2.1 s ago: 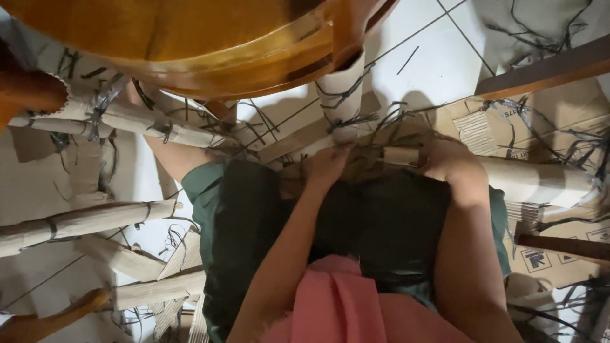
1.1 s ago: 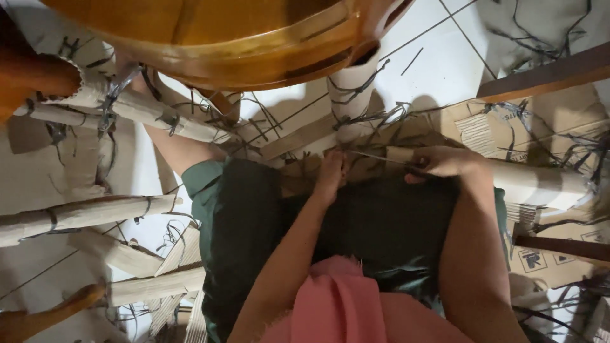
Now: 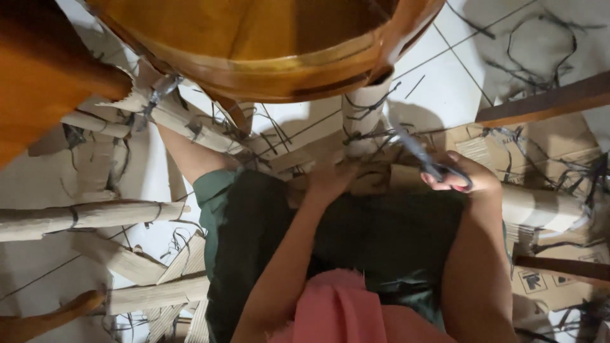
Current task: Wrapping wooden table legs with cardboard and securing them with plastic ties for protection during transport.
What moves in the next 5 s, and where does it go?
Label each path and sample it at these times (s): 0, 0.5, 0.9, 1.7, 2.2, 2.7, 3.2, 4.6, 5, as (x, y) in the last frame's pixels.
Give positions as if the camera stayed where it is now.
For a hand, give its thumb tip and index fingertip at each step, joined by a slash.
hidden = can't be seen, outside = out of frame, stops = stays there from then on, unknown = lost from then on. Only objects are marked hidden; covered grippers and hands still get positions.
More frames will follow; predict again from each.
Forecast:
black-handled scissors: (424, 157) (440, 156) (428, 163) (380, 171) (378, 167) (367, 169) (365, 177) (420, 154) (416, 150)
left hand: (355, 163)/(336, 152) (369, 135)/(382, 132) (355, 151)/(359, 153) (348, 154)/(355, 154) (342, 153)/(347, 149) (343, 153)/(348, 159) (330, 159)/(335, 159) (368, 111)/(379, 116) (372, 114)/(372, 112)
right hand: (433, 182)/(425, 177) (460, 179)/(443, 188) (447, 179)/(435, 189) (394, 194)/(388, 188) (387, 184)/(394, 189) (375, 206)/(373, 193) (386, 203)/(385, 200) (426, 195)/(416, 192) (430, 191)/(412, 185)

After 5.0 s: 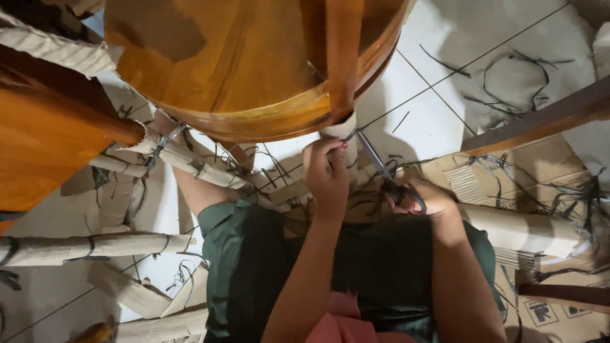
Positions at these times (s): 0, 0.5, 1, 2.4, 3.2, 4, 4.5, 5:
black-handled scissors: (389, 176) (378, 179) (383, 191) (357, 179) (352, 180) (353, 180) (346, 180) (356, 188)
left hand: (340, 146)/(340, 144) (338, 144)/(342, 129) (332, 151)/(333, 149) (324, 161)/(327, 161) (313, 155)/(320, 157) (317, 155)/(320, 158) (317, 159)/(322, 163) (294, 164)/(295, 160)
right hand: (401, 213)/(391, 209) (378, 213)/(381, 206) (405, 232)/(400, 219) (362, 200)/(366, 202) (359, 197)/(363, 206) (356, 195)/(364, 204) (350, 192)/(336, 200) (358, 207)/(369, 212)

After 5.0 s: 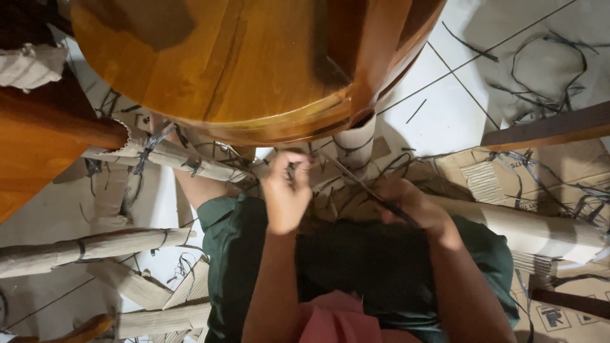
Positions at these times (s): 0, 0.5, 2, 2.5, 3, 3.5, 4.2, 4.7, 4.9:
black-handled scissors: (370, 191) (429, 178) (440, 146) (423, 158) (410, 170) (394, 202) (328, 219) (376, 217) (416, 208)
bunch of black plastic ties: (396, 163) (396, 163) (411, 165) (352, 200) (321, 209) (303, 266) (278, 324) (299, 254) (330, 264)
left hand: (302, 163)/(304, 159) (316, 182)/(316, 173) (381, 190)/(384, 184) (336, 213)/(328, 206) (319, 209)/(319, 204) (306, 215)/(314, 208) (310, 249)/(312, 255) (287, 219)/(282, 187) (282, 263)/(274, 218)
right hand: (372, 212)/(383, 216) (418, 216)/(412, 207) (425, 150)/(432, 174) (414, 167)/(416, 176) (399, 186)/(405, 195) (376, 210)/(383, 228) (292, 261)/(310, 246) (330, 242)/(346, 261) (357, 227)/(368, 245)

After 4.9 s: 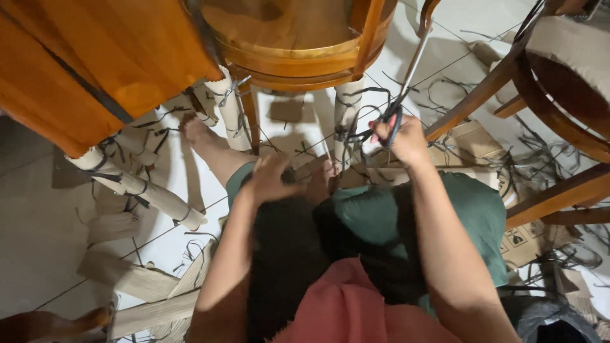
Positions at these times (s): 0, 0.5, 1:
black-handled scissors: (401, 95) (431, 78) (454, 81)
bunch of black plastic ties: (362, 124) (389, 122) (408, 126)
left hand: (313, 177)/(302, 154) (299, 81)/(308, 82) (320, 161)/(317, 156)
right hand: (369, 122)/(376, 134) (396, 101)/(400, 115) (422, 103)/(425, 106)

